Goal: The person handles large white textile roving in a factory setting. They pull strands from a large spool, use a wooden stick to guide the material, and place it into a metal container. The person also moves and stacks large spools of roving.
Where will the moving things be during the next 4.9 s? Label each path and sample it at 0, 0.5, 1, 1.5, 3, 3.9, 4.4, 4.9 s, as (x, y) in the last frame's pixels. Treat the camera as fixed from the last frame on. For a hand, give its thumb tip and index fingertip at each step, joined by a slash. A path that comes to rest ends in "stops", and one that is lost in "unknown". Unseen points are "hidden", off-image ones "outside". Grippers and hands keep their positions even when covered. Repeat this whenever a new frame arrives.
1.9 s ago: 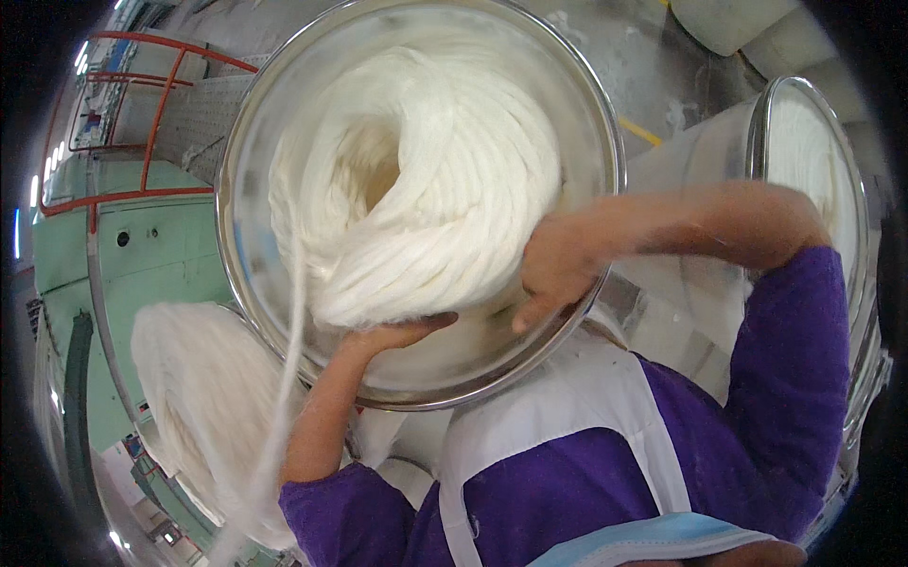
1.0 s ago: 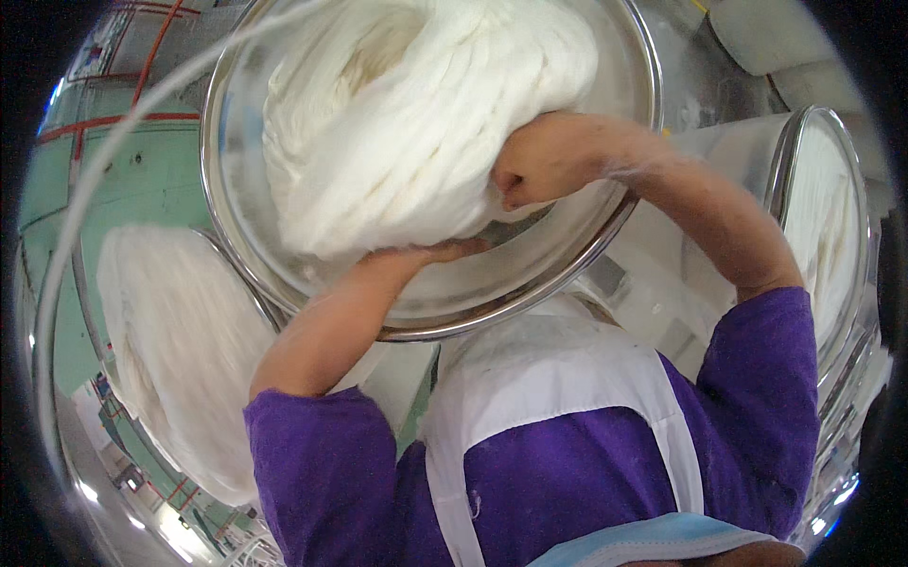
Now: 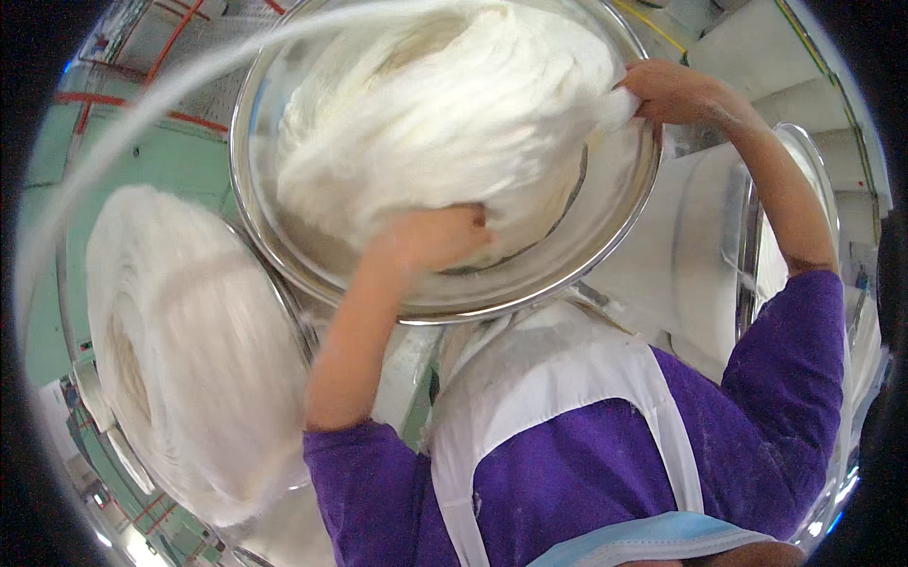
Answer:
nearly empty metal-rimmed roving can: (447, 149) (447, 114) (460, 61) (487, 65) (497, 64) stops
white roving lead strand: hidden hidden (279, 458) hidden (376, 362) (358, 364) (338, 366) (361, 356)
white roving tail strand: (613, 108) (625, 176) (499, 157) hidden (437, 190) (450, 169) (439, 184) (446, 164)
left hand: (495, 242)/(479, 233) (455, 270)/(427, 296) (327, 112)/(319, 99) (468, 199)/(433, 162) (461, 268)/(467, 262) (410, 220)/(410, 187) (377, 213)/(371, 191) (450, 181)/(416, 147)
right hand: (630, 129)/(618, 118) (644, 166)/(630, 163) (514, 147)/(492, 140) (461, 157)/(440, 132) (456, 160)/(435, 147) (471, 190)/(433, 163) (468, 194)/(461, 175) (461, 156)/(465, 153)

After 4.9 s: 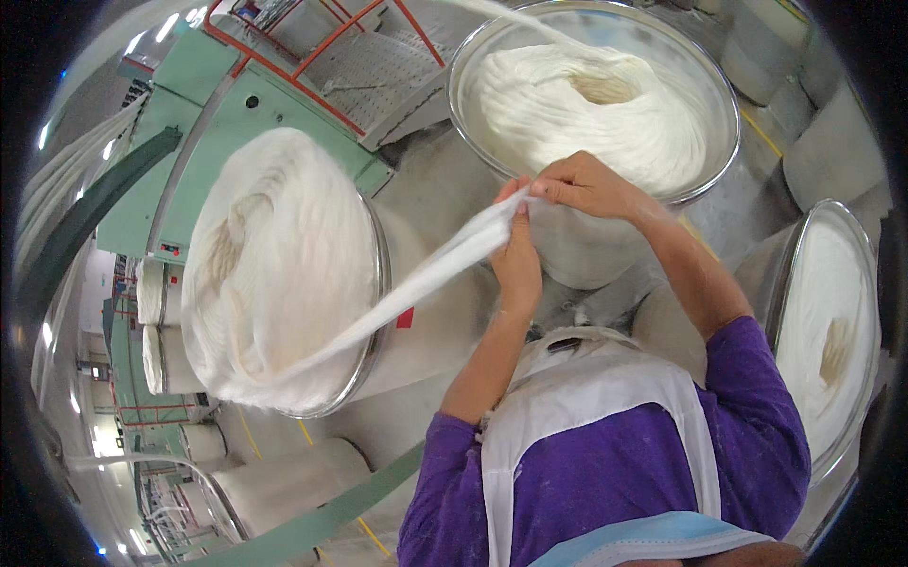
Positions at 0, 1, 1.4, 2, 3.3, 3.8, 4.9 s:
wooden stick: hidden hidden hidden hidden (466, 202) (491, 174) (493, 152)
white roving lead strand: (426, 279) (429, 273) (424, 275) (431, 285) (416, 275) (429, 254) (402, 224)
white roving tail strand: (528, 196) (560, 198) (571, 196) hidden hidden hidden hidden
left hand: (527, 206)/(511, 179) (542, 204)/(548, 186) (549, 198)/(557, 182) (573, 204)/(571, 186) (567, 200)/(562, 182) (571, 186)/(565, 170) (571, 170)/(566, 184)
right hand: (539, 190)/(544, 193) (627, 379)/(623, 370) (560, 214)/(573, 222) (472, 204)/(479, 192) (500, 211)/(496, 200) (513, 207)/(512, 182) (515, 186)/(515, 162)

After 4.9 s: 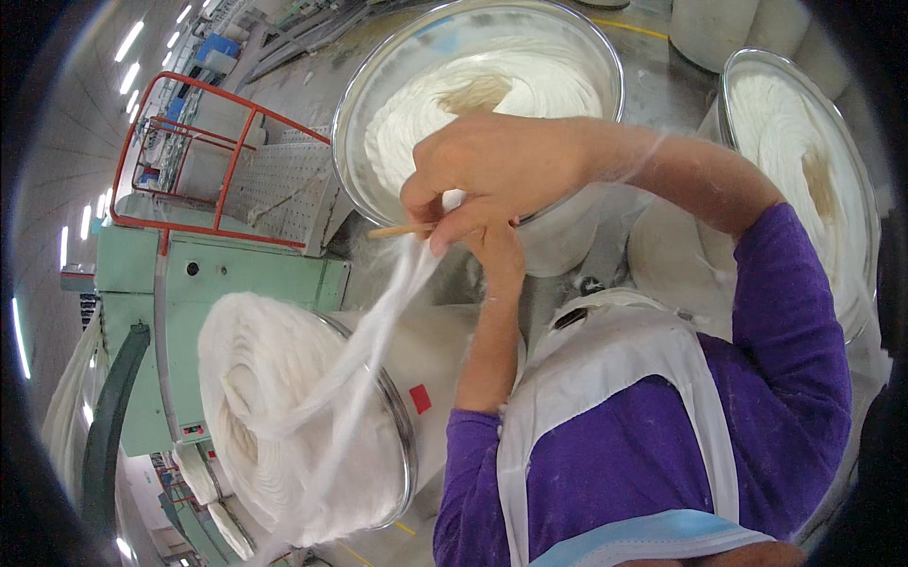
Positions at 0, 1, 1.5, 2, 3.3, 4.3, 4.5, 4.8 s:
wooden stick: (411, 228) (409, 246) (608, 112) hidden hidden hidden hidden hidden
white roving lead strand: (376, 326) (391, 338) (380, 359) (379, 366) (379, 366) hidden hidden hidden
left hand: (493, 188)/(496, 204) (500, 197)/(519, 215) (504, 328)/(490, 315) (524, 398)/(515, 389) (753, 296)/(763, 263) (725, 364)/(736, 352) (723, 389)/(732, 382) (746, 394)/(752, 384)
right hand: (448, 248)/(435, 224) (447, 255)/(450, 232) (648, 42)/(584, 44) (559, 302)/(550, 292) (764, 355)/(763, 340) (723, 416)/(728, 403) (733, 408)/(740, 395) (760, 427)/(766, 416)

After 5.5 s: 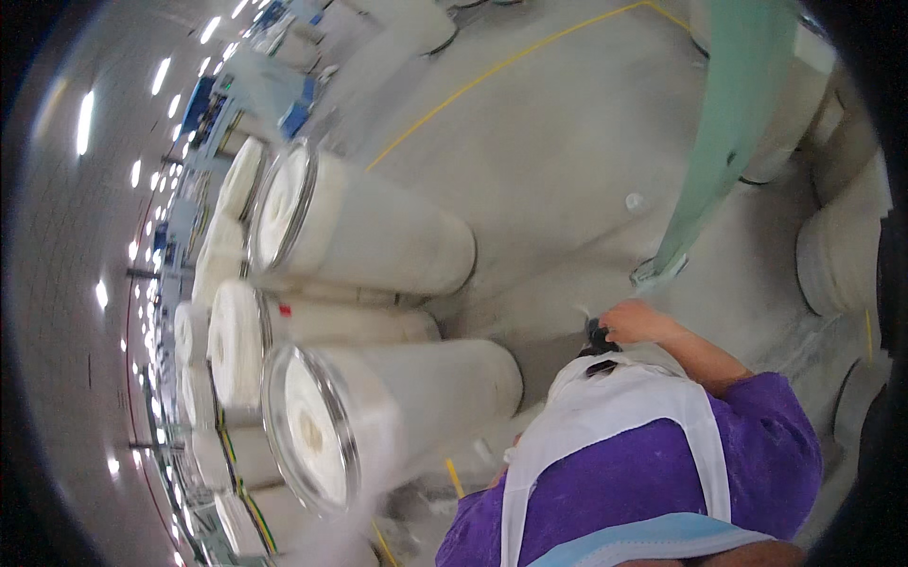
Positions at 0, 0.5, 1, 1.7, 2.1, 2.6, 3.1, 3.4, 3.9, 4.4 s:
full roving can with red tag: (244, 184) (244, 184) (244, 184) (244, 184) (244, 184) (256, 180) (258, 157) (273, 153) (292, 114) (317, 100)
left hand: (539, 434)/(537, 432) (495, 211)/(494, 211) (468, 200)/(470, 204) (331, 131)/(326, 138) (272, 166)/(264, 173) (267, 177)/(263, 189) (281, 135)/(282, 140) (290, 117)/(290, 122) (312, 83)/(311, 90) (347, 64)/(344, 68)
right hand: (612, 341)/(605, 328) (611, 182)/(612, 173) (507, 122)/(513, 126) (428, 56)/(429, 56) (356, 79)/(355, 80) (309, 110)/(309, 114) (274, 137)/(267, 145) (277, 133)/(268, 144) (296, 108)/(289, 113) (298, 104)/(297, 113)

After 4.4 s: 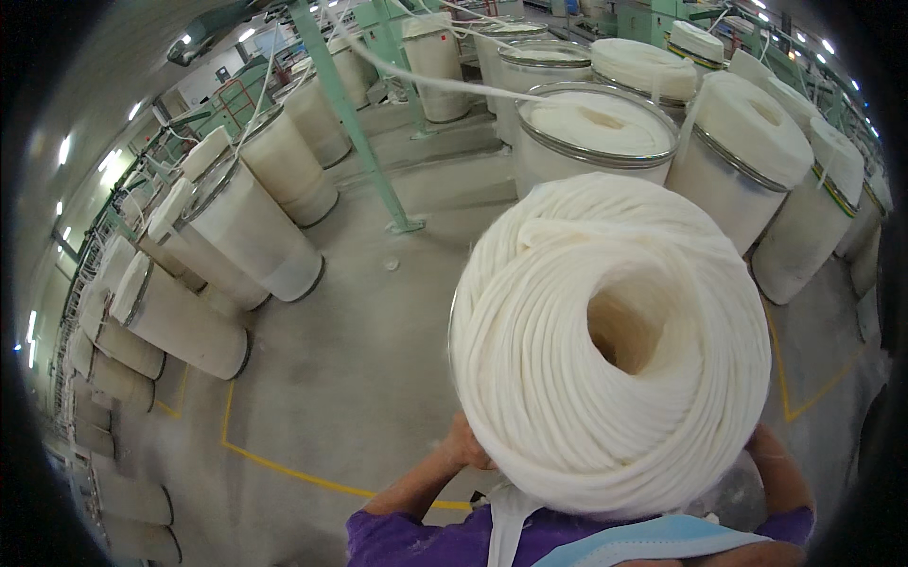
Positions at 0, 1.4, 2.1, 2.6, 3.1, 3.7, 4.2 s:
full roving can with red tag: (610, 344) (447, 169) (435, 106) (427, 86) (425, 71) (420, 61) (420, 59)
left hand: (512, 451)/(514, 415) (412, 204)/(415, 176) (409, 115)/(404, 110) (410, 91)/(403, 89) (411, 70)/(408, 67) (403, 58)/(400, 62) (392, 57)/(393, 62)
right hand: (714, 434)/(714, 404) (473, 216)/(466, 196) (439, 122)/(446, 114) (431, 95)/(433, 90) (433, 77)/(432, 73) (423, 63)/(423, 61) (422, 60)/(420, 55)

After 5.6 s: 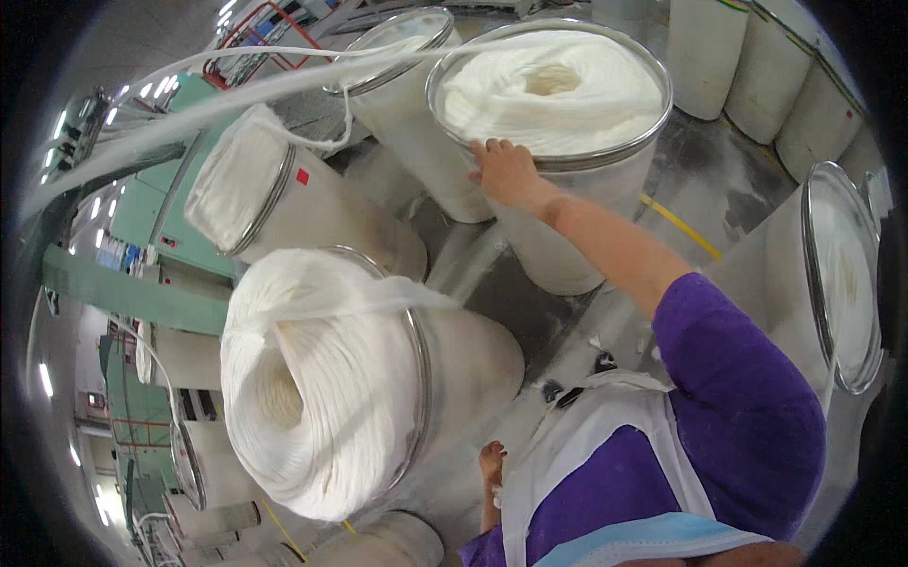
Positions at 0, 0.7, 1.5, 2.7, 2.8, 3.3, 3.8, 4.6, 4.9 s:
partly filled metal-rimmed roving can: (553, 142) (573, 151) (600, 132) (606, 109) (602, 111) (584, 141) (578, 154) (554, 177) (554, 177)
long white roving tail strand: hidden hidden hidden (431, 185) (466, 273) (524, 233) (536, 301) (543, 330) (584, 321)
left hand: (503, 446)/(502, 442) (529, 371)/(524, 367) (501, 171)/(474, 159) (418, 204)/(431, 188) (465, 297)/(476, 283) (525, 231)/(490, 216) (542, 341)/(550, 340) (529, 354)/(551, 341) (482, 312)/(492, 295)
right hand: (481, 172)/(484, 151) (675, 151)/(678, 134) (603, 197)/(628, 182) (582, 199)/(599, 185) (583, 198)/(599, 184) (583, 192)/(599, 180) (586, 187)/(600, 177) (554, 336)/(554, 329) (629, 330)/(626, 316)

